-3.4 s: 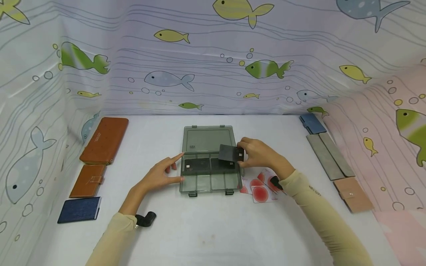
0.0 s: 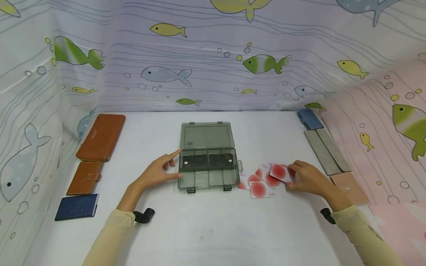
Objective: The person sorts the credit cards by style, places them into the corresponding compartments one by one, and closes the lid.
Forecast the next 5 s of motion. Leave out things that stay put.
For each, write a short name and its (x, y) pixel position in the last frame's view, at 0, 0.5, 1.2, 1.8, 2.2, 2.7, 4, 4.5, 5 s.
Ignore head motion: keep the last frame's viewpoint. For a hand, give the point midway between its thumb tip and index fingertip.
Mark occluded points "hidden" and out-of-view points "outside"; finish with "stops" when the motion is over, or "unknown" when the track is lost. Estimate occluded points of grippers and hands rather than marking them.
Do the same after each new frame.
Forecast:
white card with red circles: (282, 174) (245, 169) (205, 175) (196, 177) (191, 179) (195, 179) stops
right hand: (285, 178) (248, 174) (209, 176) (198, 180) (190, 180) (218, 168) (272, 182) stops

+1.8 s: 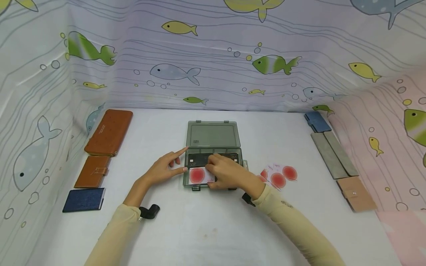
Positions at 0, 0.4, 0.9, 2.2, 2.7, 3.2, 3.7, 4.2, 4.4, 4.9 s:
white card with red circles: (273, 179) (273, 179) (273, 179) (274, 178) (276, 177) (277, 177) (271, 172) (251, 166) (240, 168) (230, 174)
right hand: (204, 178) (196, 178) (225, 167) (278, 183) (278, 182) (279, 183) (274, 176) (254, 169) (243, 170) (232, 176)

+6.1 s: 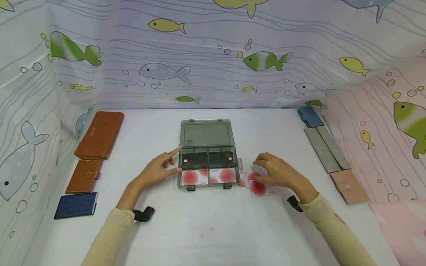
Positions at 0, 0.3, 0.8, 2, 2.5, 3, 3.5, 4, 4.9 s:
white card with red circles: (263, 188) (263, 188) (262, 187) (261, 184) (246, 176) (218, 171) (202, 175) (193, 178) (194, 177)
right hand: (250, 173) (260, 181) (264, 190) (264, 186) (248, 178) (220, 173) (204, 177) (195, 177) (239, 173)

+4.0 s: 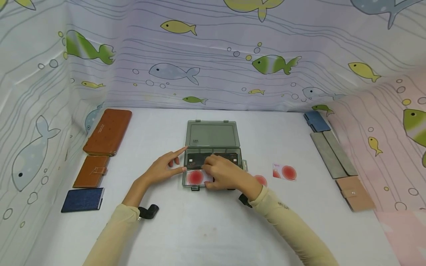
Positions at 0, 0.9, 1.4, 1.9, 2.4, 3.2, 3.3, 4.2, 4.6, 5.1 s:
white card with red circles: (258, 180) (258, 180) (256, 181) (256, 183) (256, 185) (261, 180) (259, 178) (229, 175) stops
right hand: (200, 177) (244, 175) (256, 186) (257, 189) (258, 189) (263, 185) (262, 183) (233, 177) (232, 177) (246, 177)

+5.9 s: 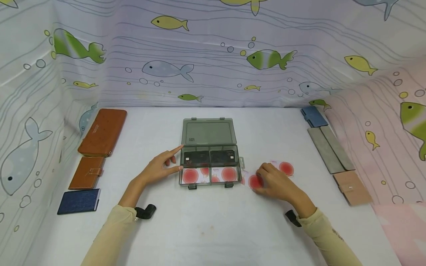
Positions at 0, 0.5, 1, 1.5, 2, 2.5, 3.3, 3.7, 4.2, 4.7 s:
white card with red circles: (252, 180) (251, 180) (256, 180) (254, 172) (226, 168) (204, 173) (190, 175) (194, 176) stops
right hand: (253, 184) (253, 184) (260, 184) (257, 175) (229, 170) (207, 175) (195, 180) (197, 173) (232, 167) (264, 167)

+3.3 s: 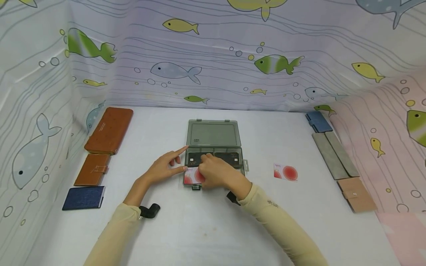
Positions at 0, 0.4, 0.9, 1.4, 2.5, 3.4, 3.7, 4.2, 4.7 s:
white card with red circles: (286, 172) (286, 172) (286, 172) (286, 172) (285, 173) (284, 172) (279, 169) (258, 167) (237, 171)
right hand: (200, 181) (202, 174) (236, 169) (269, 170) (290, 177) (289, 177) (283, 175) (262, 172) (241, 172)

